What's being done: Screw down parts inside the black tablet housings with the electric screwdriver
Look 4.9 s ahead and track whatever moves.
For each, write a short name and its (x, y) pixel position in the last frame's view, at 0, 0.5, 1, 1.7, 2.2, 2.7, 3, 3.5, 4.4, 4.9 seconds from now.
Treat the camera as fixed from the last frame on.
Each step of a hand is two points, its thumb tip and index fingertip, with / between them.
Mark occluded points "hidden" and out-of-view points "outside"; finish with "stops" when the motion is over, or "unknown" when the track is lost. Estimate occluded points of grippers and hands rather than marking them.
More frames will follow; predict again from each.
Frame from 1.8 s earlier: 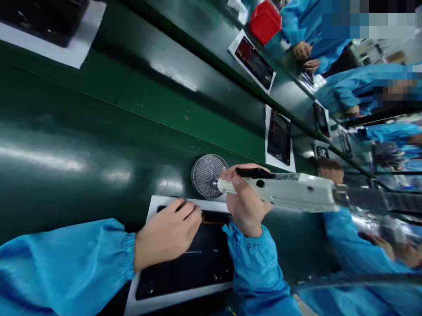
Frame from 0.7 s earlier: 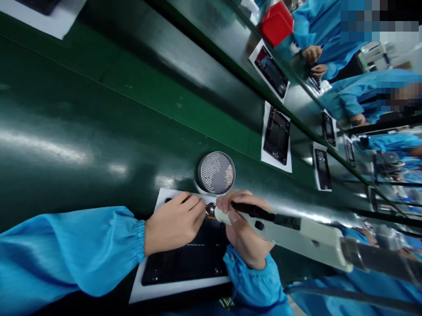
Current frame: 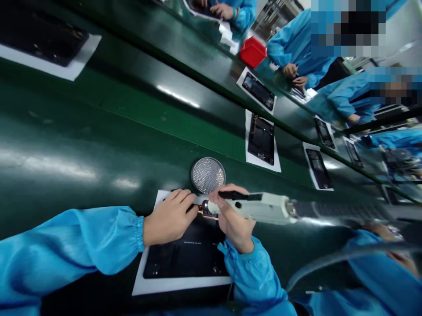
white electric screwdriver: (254, 207) (414, 247) (348, 204) (330, 188) (387, 214) outside (375, 218) (265, 190) (262, 191) (286, 222)
black tablet housing on white sheet: (188, 241) (183, 228) (169, 169) (151, 88) stops
black tablet housing on white sheet: (262, 139) (262, 139) (262, 139) (263, 129) (264, 128) (241, 256) (203, 249) (183, 239) (181, 240) (186, 247)
left hand: (193, 212)/(195, 207) (180, 203)/(189, 202) unknown
right hand: (220, 197)/(222, 191) (340, 204)/(353, 203) (329, 183)/(333, 183) (318, 180)/(310, 173) (373, 199)/(352, 191) (412, 218)/outside (305, 190)/(327, 179) (229, 183)/(236, 173) (225, 184)/(231, 176) (237, 205)/(244, 193)

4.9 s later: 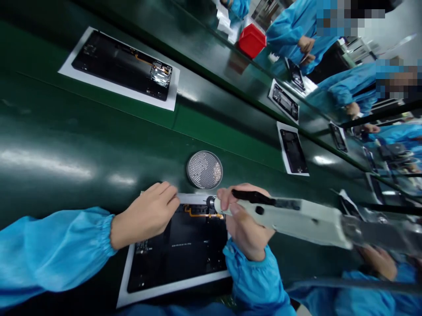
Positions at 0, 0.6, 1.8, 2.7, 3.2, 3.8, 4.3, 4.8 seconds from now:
white electric screwdriver: (287, 219) (254, 214) (246, 212) (258, 194) (263, 185) (263, 185) (261, 186) (260, 189)
left hand: (171, 204)/(171, 209) (188, 206)/(187, 204) (188, 215)/(185, 210) (188, 219)/(191, 208) (189, 220)/(191, 210) (187, 217)/(190, 209) (185, 216)/(188, 209) (186, 214)/(187, 207)
right hand: (234, 201)/(242, 188) (209, 203)/(215, 192) (206, 202)/(209, 194) unknown

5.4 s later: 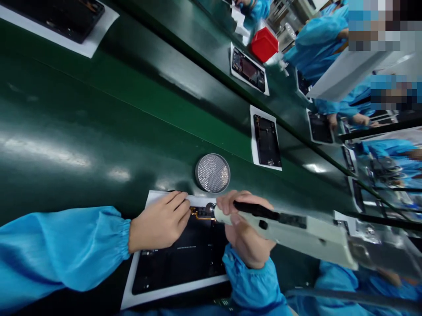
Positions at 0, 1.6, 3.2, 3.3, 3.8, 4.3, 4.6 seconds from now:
white electric screwdriver: (287, 232) (313, 227) (334, 183) (343, 186) (412, 234) (355, 211) (279, 180)
black tablet housing on white sheet: (183, 249) (182, 236) (143, 76) stops
black tablet housing on white sheet: (267, 140) (267, 140) (256, 121) (255, 120) (280, 263) (199, 269) (186, 259)
left hand: (188, 218)/(190, 210) (182, 204)/(184, 203) (240, 118)/(234, 118) (241, 118)/(235, 117) (208, 198)/(223, 171) (169, 207)/(182, 204) (177, 210)/(176, 212)
right hand: (233, 213)/(241, 200) (249, 202)/(258, 190) (325, 178)/(314, 169) (336, 180)/(318, 171) (374, 203)/(370, 205) (295, 183)/(308, 177) (236, 168)/(243, 161)

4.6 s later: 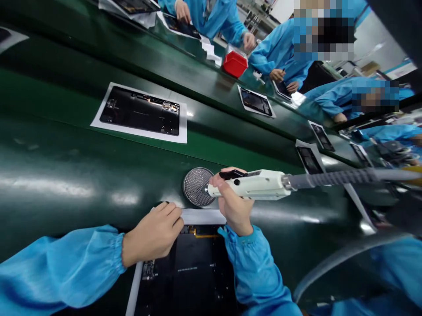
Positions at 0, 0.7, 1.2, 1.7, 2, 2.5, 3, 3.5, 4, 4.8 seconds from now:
white electric screwdriver: (254, 185) (246, 185) (264, 195) (261, 233) (257, 233) (254, 231) (248, 230) (244, 231) (247, 190) (244, 189)
black tablet housing on white sheet: (185, 272) (179, 266) stops
left hand: (175, 226)/(175, 228) (182, 223)/(179, 226) (177, 221)/(179, 226) (189, 221)/(188, 223) (192, 222)/(187, 225) (191, 230)/(186, 230) (189, 232)/(185, 232) (189, 232)/(186, 230) (191, 233)/(193, 227) (192, 230)/(191, 226)
right hand: (218, 180)/(223, 173) (212, 181)/(216, 176) (223, 187)/(229, 177) (215, 219)/(221, 209) (213, 219)/(219, 208) (211, 219)/(215, 209) (209, 218)/(212, 208) (208, 219)/(211, 211) (212, 184)/(219, 178) (212, 184)/(218, 178)

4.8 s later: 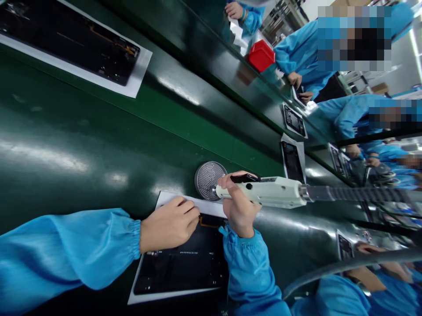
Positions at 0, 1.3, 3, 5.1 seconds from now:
white electric screwdriver: (266, 191) (255, 234) (289, 187) hidden
black tablet housing on white sheet: (183, 253) (180, 253) (287, 132) (287, 132)
black tablet housing on white sheet: (293, 162) (293, 162) (293, 162) (193, 249)
left hand: (197, 222)/(195, 218) (194, 223)/(189, 222) (250, 157)/(252, 151) (183, 208)/(180, 208)
right hand: (229, 180)/(236, 175) (212, 216)/(218, 213) (283, 196)/(286, 185) unknown

